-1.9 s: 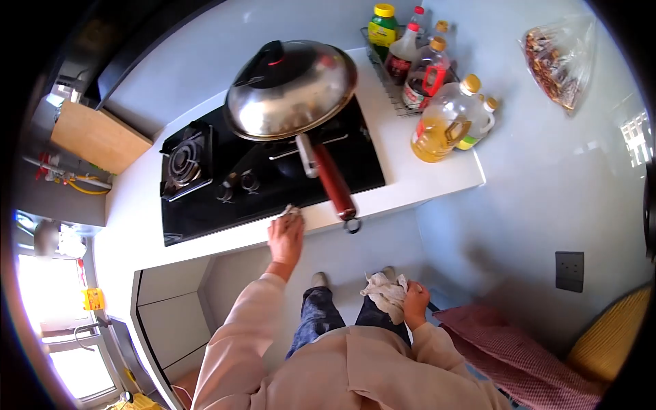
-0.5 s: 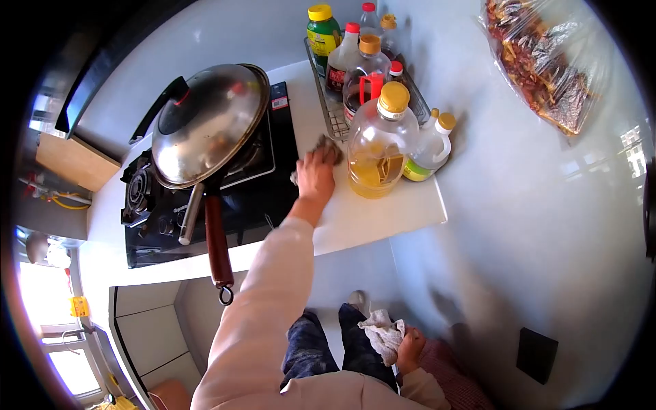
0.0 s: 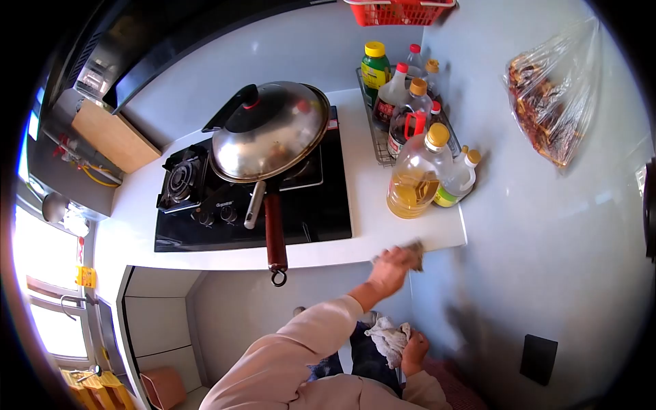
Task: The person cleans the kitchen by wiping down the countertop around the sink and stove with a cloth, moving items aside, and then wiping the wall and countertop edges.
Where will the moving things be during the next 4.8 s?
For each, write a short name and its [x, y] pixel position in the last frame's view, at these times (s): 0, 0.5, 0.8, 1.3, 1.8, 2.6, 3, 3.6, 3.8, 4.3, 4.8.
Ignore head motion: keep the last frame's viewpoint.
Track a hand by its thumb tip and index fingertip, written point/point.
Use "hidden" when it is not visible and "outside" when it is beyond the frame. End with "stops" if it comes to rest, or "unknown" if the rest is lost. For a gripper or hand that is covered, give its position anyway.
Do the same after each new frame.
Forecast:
brown cleaning cloth: [410, 255] [253, 265] [228, 238] [214, 237] [210, 236] [213, 234] [212, 233] [217, 235] [217, 235] [226, 236] [242, 241]
white cleaning cloth: [388, 339] [381, 282] [335, 192] [335, 192] [335, 192] [335, 192] [335, 192] [335, 192] [335, 192] [330, 177] [376, 233]
steel wok lid with black handle: [268, 131] [268, 131] [268, 131] [261, 120] [259, 65] [283, 53] [261, 92] [261, 134] [256, 135] [267, 134] [267, 134]
left hand: [399, 270]/[413, 260] [251, 266]/[253, 263] [223, 245]/[223, 240] [221, 248]/[222, 240] [220, 249]/[220, 240] [221, 248]/[222, 240] [220, 248]/[221, 241] [222, 249]/[223, 241] [222, 250]/[223, 241] [223, 248]/[225, 240] [236, 255]/[235, 245]
right hand: [412, 330]/[406, 334] [411, 266]/[402, 265] [272, 146]/[308, 127] [208, 91]/[220, 87] [194, 11]/[211, 14] outside [214, 50]/[229, 49] [217, 110]/[235, 113] [210, 112]/[228, 118] [321, 188]/[336, 169] [386, 261]/[393, 242]

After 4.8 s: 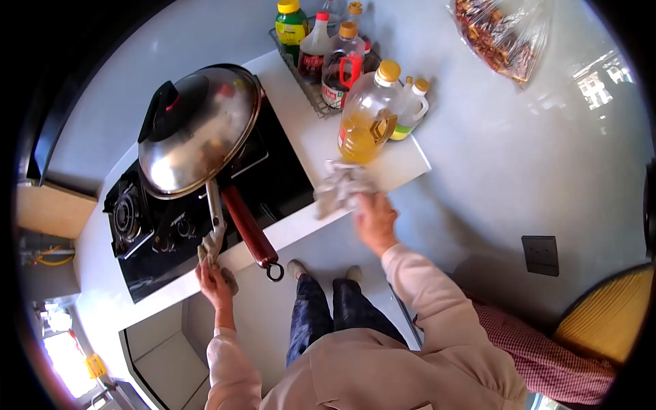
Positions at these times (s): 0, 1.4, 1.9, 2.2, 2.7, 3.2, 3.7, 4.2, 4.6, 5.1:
brown cleaning cloth: [213, 250] [254, 204] [254, 204] [254, 204] [254, 204] [284, 183] [308, 93] [283, 64] [263, 72] [313, 143]
white cleaning cloth: [343, 188] [400, 163] [446, 171] [446, 171] [446, 171] [399, 157] [408, 134] [409, 107] [405, 102] [421, 134]
left hand: [213, 267]/[207, 258] [279, 238]/[259, 218] [206, 46]/[200, 35] [249, 132]/[298, 109] [307, 314]/[312, 307] [293, 202]/[294, 190] [318, 97]/[309, 89] [289, 60]/[284, 57] [274, 92]/[268, 80] [319, 176]/[319, 163]
right hand: [362, 211]/[363, 190] [394, 176]/[410, 158] [352, 66]/[309, 86] [374, 155]/[326, 153] [389, 203]/[384, 194] [391, 175]/[411, 153] [393, 168]/[408, 147] stops

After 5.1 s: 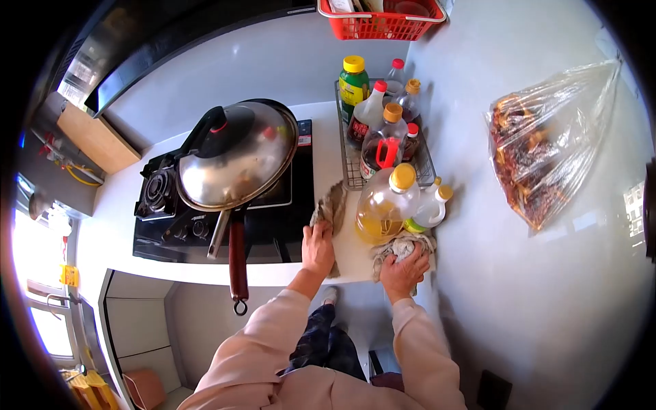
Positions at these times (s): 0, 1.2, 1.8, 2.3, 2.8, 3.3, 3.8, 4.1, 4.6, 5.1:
brown cleaning cloth: [330, 210] [322, 200] [336, 222] [323, 167] [297, 108] [328, 161] [289, 312] [157, 288] [118, 230] [128, 212]
white cleaning cloth: [404, 252] [404, 251] [401, 247] [404, 246] [380, 253] [399, 250] [367, 279] [320, 295] hidden hidden
left hand: [326, 241]/[330, 228] [314, 200]/[313, 181] [338, 240]/[340, 222] [321, 177]/[314, 165] [311, 117]/[306, 110] [336, 187]/[340, 173] [288, 311]/[298, 304] [167, 294]/[174, 291] [117, 237]/[123, 228] [119, 217]/[130, 207]
right hand: [396, 258]/[419, 243] [396, 258]/[419, 243] [396, 258]/[419, 243] [396, 258]/[419, 243] [387, 255]/[417, 242] [394, 257]/[417, 242] [380, 281]/[398, 269] [338, 287]/[352, 275] [315, 276]/[331, 269] [309, 279]/[326, 275]

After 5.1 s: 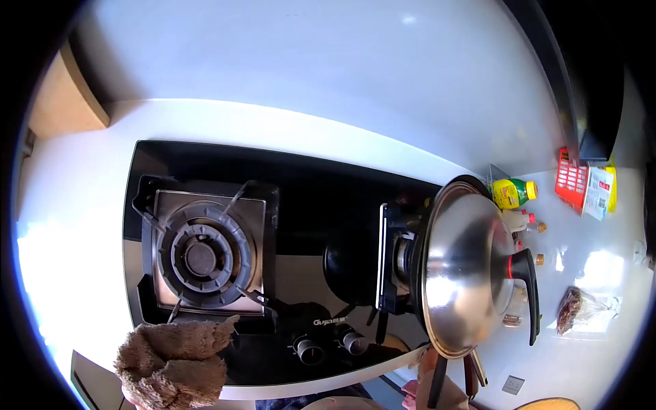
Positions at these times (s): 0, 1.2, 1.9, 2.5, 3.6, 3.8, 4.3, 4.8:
brown cleaning cloth: [174, 363] [458, 329] outside hidden hidden hidden hidden hidden
white cleaning cloth: hidden [448, 347] [405, 380] outside hidden hidden hidden hidden
left hand: [160, 385]/[159, 338] [452, 344]/[457, 336] outside unknown
right hand: [434, 346]/[440, 339] [465, 356]/[472, 347] [423, 396]/[424, 390] outside unknown

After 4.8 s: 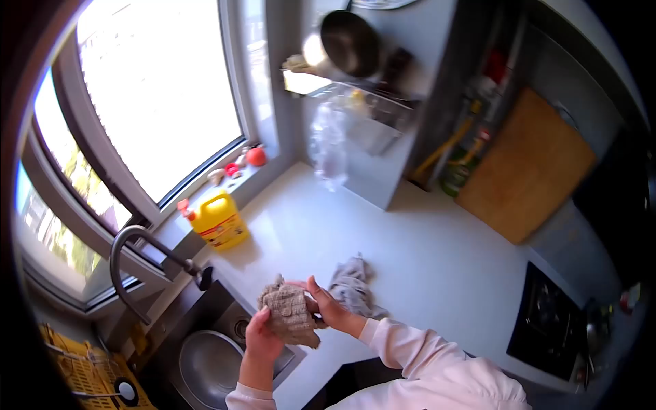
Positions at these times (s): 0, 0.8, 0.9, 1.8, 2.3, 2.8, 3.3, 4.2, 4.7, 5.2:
brown cleaning cloth: [291, 313] [547, 379] [550, 373] [548, 372] [540, 371] [564, 376] [552, 372] [574, 353] [573, 351] [580, 308]
left hand: [265, 309]/[284, 291] [550, 383]/[544, 385] [551, 382]/[545, 383] [546, 380]/[548, 375] [538, 380]/[537, 377] [560, 385]/[563, 379] [549, 384]/[549, 381] [573, 364]/[575, 357] [572, 360]/[575, 352] [580, 317]/[580, 312]
right hand: [310, 279]/[285, 284] [545, 387]/[538, 382] [546, 385]/[539, 380] [557, 393]/[555, 393] [572, 380]/[569, 382] [569, 379]/[567, 383] [567, 379]/[565, 383] [594, 365]/[595, 364] [585, 377]/[588, 373] [574, 375]/[580, 372]

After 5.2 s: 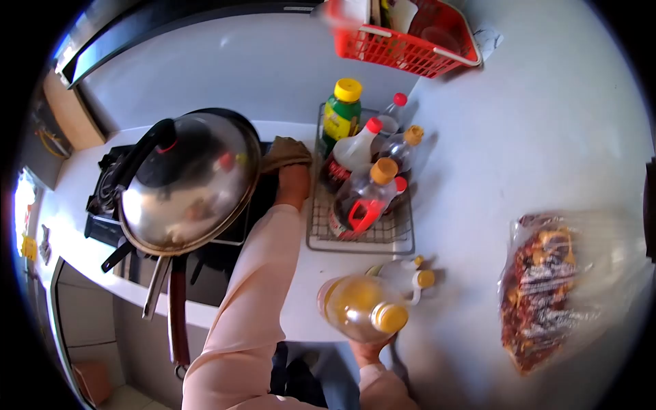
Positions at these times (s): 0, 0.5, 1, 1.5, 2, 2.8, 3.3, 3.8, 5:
brown cleaning cloth: [286, 155] [279, 202] [273, 236] [286, 146] [275, 250] [280, 184] [284, 155] [289, 152] [281, 190]
left hand: [303, 172]/[301, 162] [296, 232]/[296, 212] [294, 268]/[295, 250] [302, 160]/[300, 149] [295, 275]/[296, 253] [295, 218]/[294, 203] [299, 180]/[299, 169] [300, 176]/[300, 163] [295, 217]/[297, 196]
right hand: [352, 320]/[377, 310] [367, 319]/[377, 315] [369, 321]/[377, 315] [356, 319]/[377, 309] [370, 320]/[375, 316] [357, 320]/[377, 311] stops

